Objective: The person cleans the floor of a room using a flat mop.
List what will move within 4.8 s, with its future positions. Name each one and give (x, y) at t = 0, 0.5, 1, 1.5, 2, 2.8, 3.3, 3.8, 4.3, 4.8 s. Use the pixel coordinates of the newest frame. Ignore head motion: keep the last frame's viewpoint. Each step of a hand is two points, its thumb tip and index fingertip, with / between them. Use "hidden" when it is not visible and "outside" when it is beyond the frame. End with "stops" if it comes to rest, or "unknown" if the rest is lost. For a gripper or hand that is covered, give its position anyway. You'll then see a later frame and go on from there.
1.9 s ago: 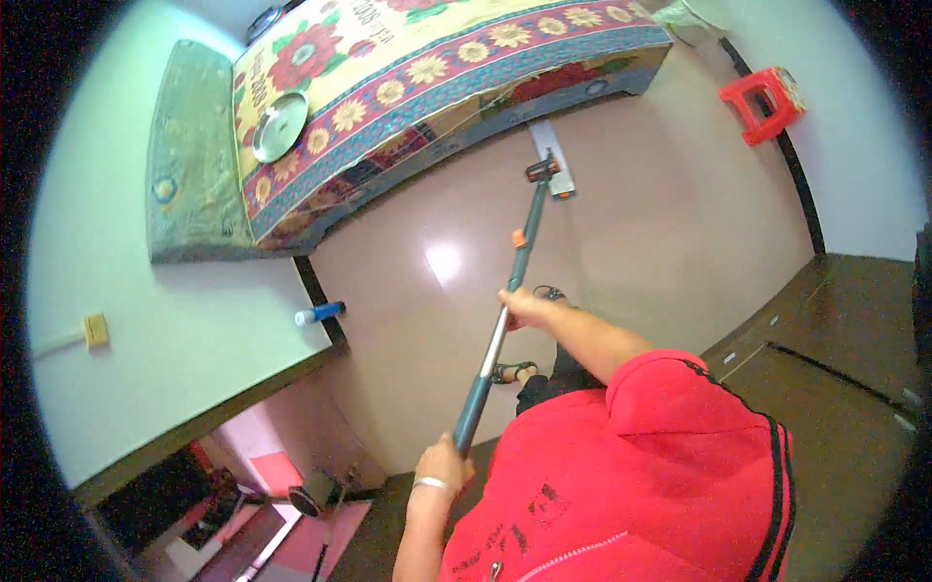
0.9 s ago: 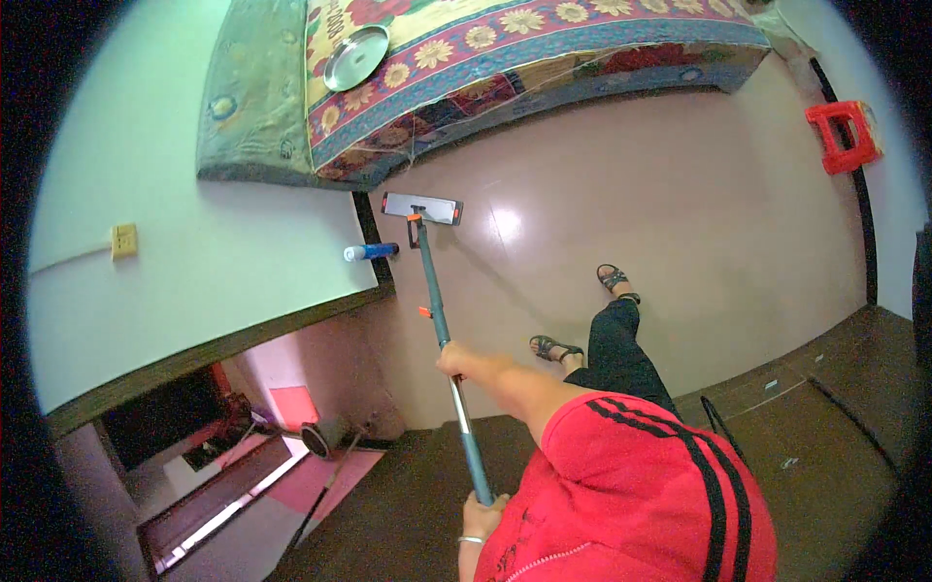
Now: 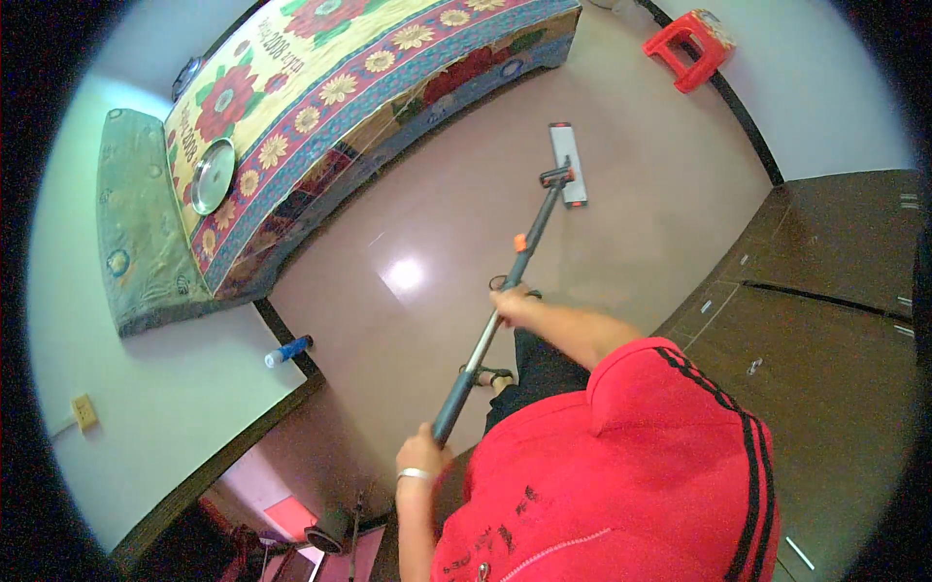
flat mop with grey handle: (523, 259) (394, 443) (450, 352) (654, 278) (540, 293) (666, 172) (663, 113) (651, 34) (689, 83) (653, 14)
left hand: (445, 447)/(433, 436) outside (484, 559)/(462, 555) (539, 385)/(534, 371) (397, 492)/(387, 482) (622, 282)/(603, 278) (637, 191)/(631, 191) (683, 82)/(679, 89) (551, 97)/(546, 100) (593, 89)/(586, 93)
right hand: (492, 296)/(498, 305) (402, 497)/(415, 500) (439, 399)/(449, 406) (608, 285)/(601, 296) (479, 329)/(479, 340) (620, 187)/(614, 198) (606, 139)/(599, 147) (626, 64)/(623, 69) (738, 155)/(739, 159) (693, 53)/(694, 58)

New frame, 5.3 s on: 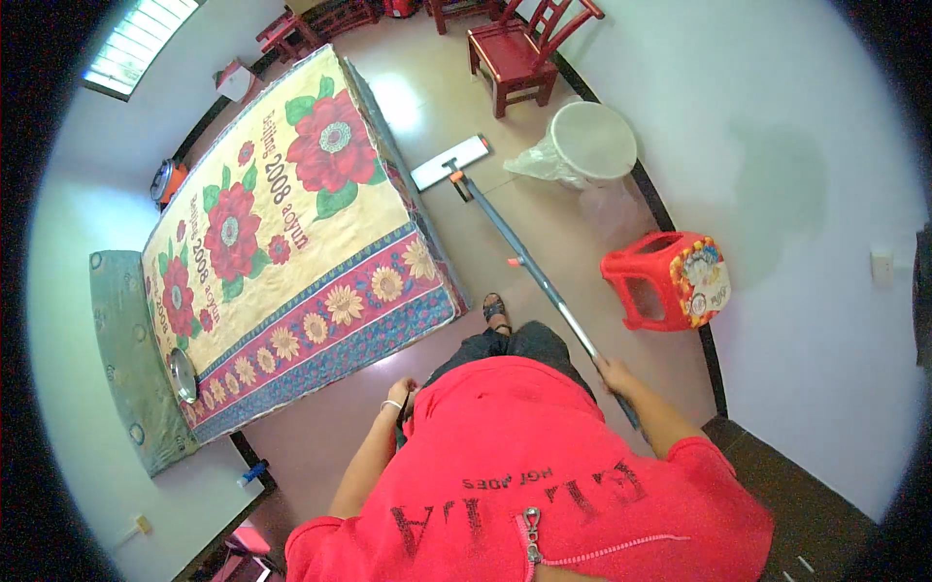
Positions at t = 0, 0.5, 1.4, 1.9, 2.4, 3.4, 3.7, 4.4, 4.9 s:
flat mop with grey handle: (527, 262) (490, 151) (456, 65) (373, 10) (378, 5) (328, 19) (275, 38) (258, 38) (214, 80)
left hand: (419, 389)/(415, 387) (406, 327)/(399, 329) (387, 198)/(384, 205) (332, 76)/(332, 79) (376, 79)/(373, 89) (334, 46)/(338, 46) (302, 41)/(303, 41) (324, 45)/(330, 45) (277, 51)/(279, 55)
right hand: (594, 354)/(595, 372) (551, 218)/(562, 239) (537, 106)/(550, 113) (439, 10)/(441, 10) outside outside outside outside/(293, 1) (236, 57)/(239, 56)

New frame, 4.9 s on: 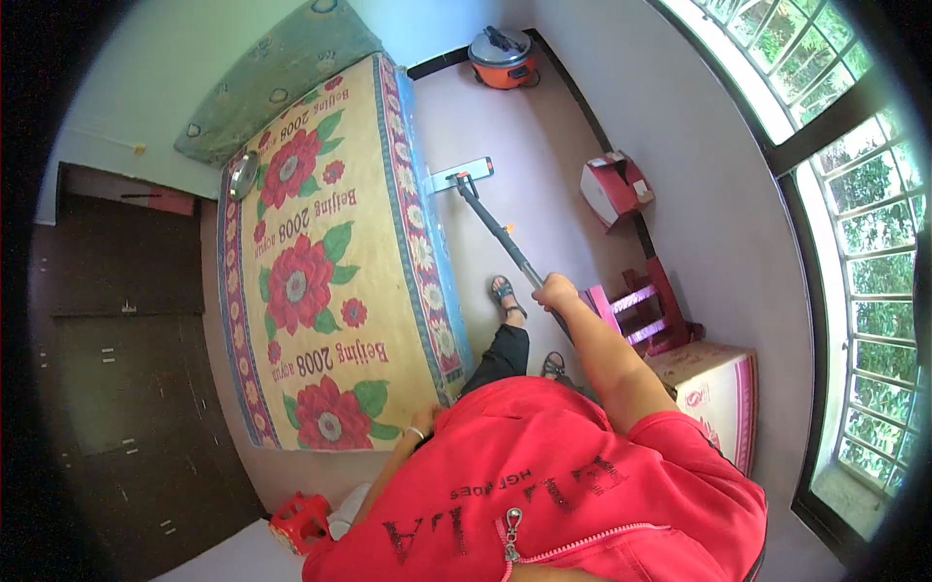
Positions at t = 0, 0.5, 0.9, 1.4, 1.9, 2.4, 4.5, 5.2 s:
flat mop with grey handle: (507, 242) (517, 201) (471, 112) (438, 89) (421, 159) (463, 142) (466, 229) (413, 302)
left hand: (444, 413)/(442, 411) (406, 325)/(406, 327) (412, 249)/(413, 249) (436, 98)/(453, 108) (379, 277)/(374, 290) (396, 265)/(386, 265) (278, 323)/(280, 308) (344, 475)/(334, 473)
right hand: (539, 296)/(545, 301) (571, 272)/(577, 277) (514, 151)/(520, 153) (442, 115)/(442, 118) (391, 242)/(398, 244) (443, 183)/(444, 192) (428, 256)/(422, 272) (387, 340)/(400, 353)

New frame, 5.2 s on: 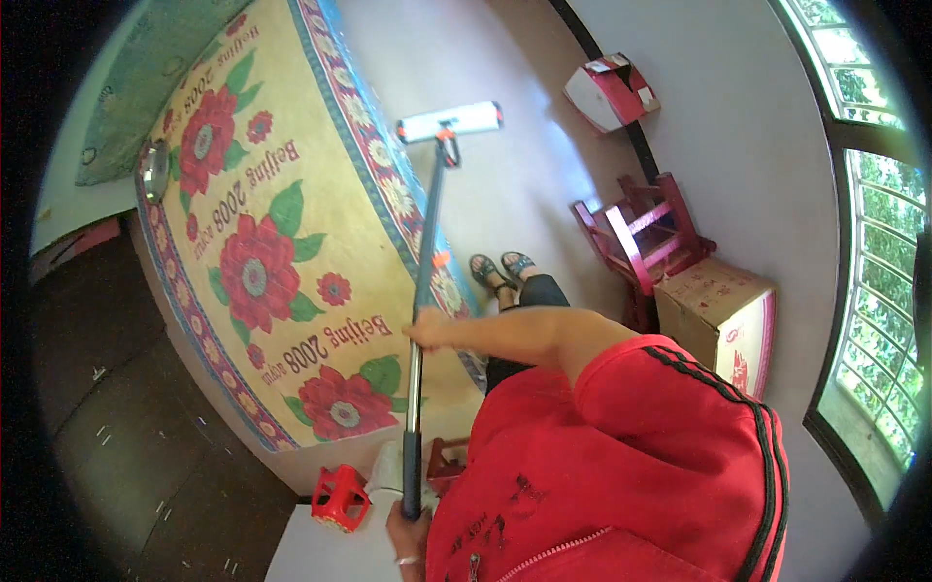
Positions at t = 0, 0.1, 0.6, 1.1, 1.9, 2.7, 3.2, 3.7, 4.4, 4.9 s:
flat mop with grey handle: (425, 274) (426, 239) (460, 227) (508, 364) (517, 358) (506, 431) (512, 351) (518, 441) (512, 406) (530, 439)
left hand: (422, 502)/(408, 502) (452, 458)/(438, 459) (517, 406)/(504, 401) (518, 523)/(506, 518) (482, 529)/(472, 523) (515, 572)/(505, 566) (539, 496)/(523, 488) outside (490, 544)/(479, 542) (469, 548)/(459, 539)
right hand: (404, 325)/(421, 336) (412, 286)/(433, 291) (465, 271)/(480, 268) (503, 446)/(513, 449) (488, 420)/(497, 416) (494, 460)/(504, 459) (499, 365)/(514, 361) (503, 473)/(509, 470) (489, 411)/(497, 413) (508, 441)/(514, 441)

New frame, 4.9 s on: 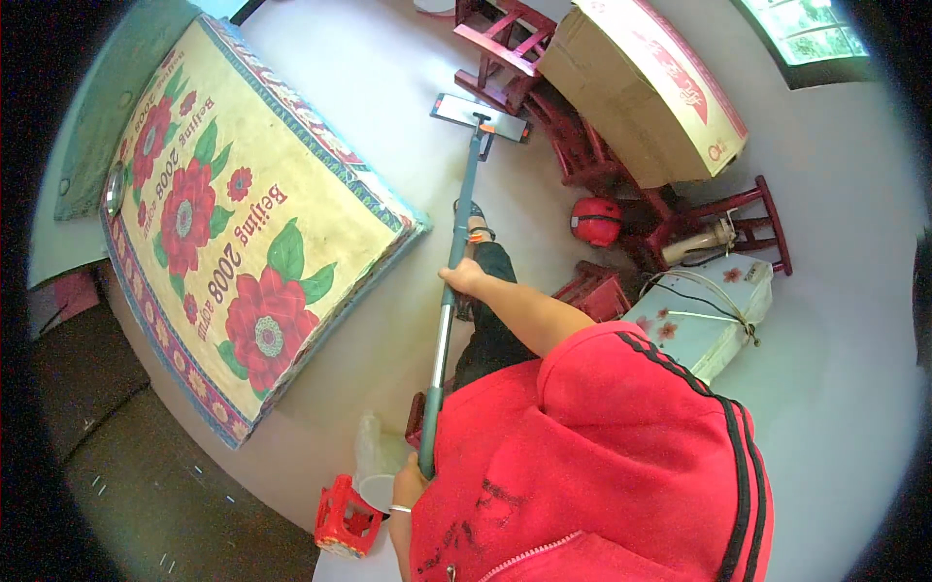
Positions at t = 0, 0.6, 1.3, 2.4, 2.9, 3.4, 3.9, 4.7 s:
flat mop with grey handle: (459, 240) (438, 315) (473, 248) (432, 330) (366, 381) (441, 412) (366, 411) (355, 402)
left hand: (435, 473)/(417, 462) (322, 532)/(312, 523) (396, 488)/(381, 481) (289, 480)/(281, 459) (179, 489)/(172, 474) (295, 424)/(298, 419) (207, 474)/(203, 465) (256, 508)/(249, 501)
right hand: (442, 273)/(456, 282) (405, 330)/(412, 347) (445, 276)/(455, 293) (416, 321)/(420, 331) (336, 370)/(329, 386) (464, 384)/(455, 388) (346, 392)/(346, 403) (338, 391)/(354, 393)

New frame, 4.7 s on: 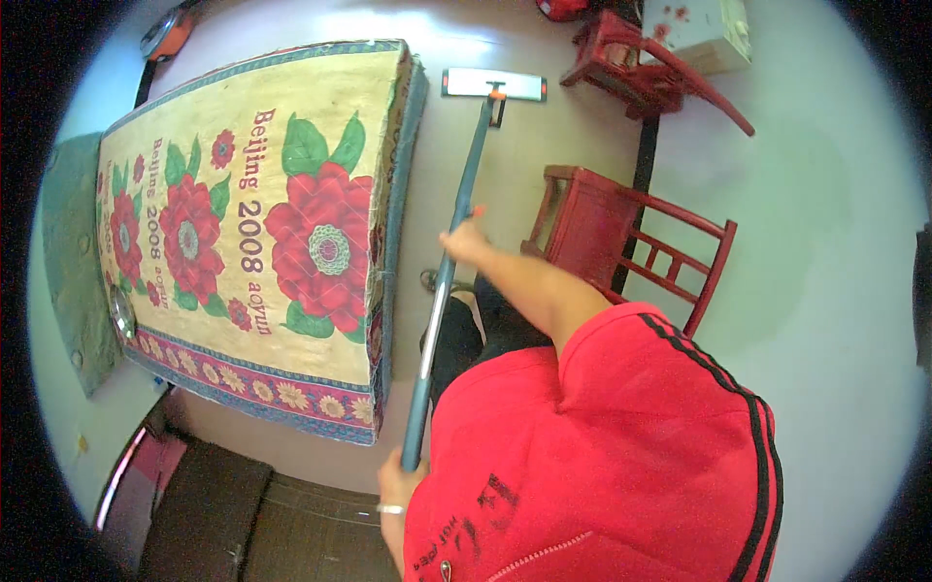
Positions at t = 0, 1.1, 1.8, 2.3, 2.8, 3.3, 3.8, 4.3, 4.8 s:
flat mop with grey handle: (460, 215) (388, 429) (422, 388) (443, 424) (409, 466) (399, 455) (441, 417) (472, 476) (447, 519)
left hand: (422, 463)/(409, 463) outside/(348, 576) (396, 552)/(383, 546) (386, 563)/(376, 552) outside/(373, 577) (399, 555)/(396, 552) (460, 552)/(461, 544) (366, 513)/(365, 509) (326, 494)/(324, 491)
right hand: (436, 241)/(456, 239) (371, 445)/(382, 452) (408, 396)/(434, 381) (426, 432)/(434, 440) (396, 477)/(409, 472) (392, 449)/(404, 441) (441, 424)/(442, 425) (479, 497)/(488, 494) (446, 542)/(448, 545)

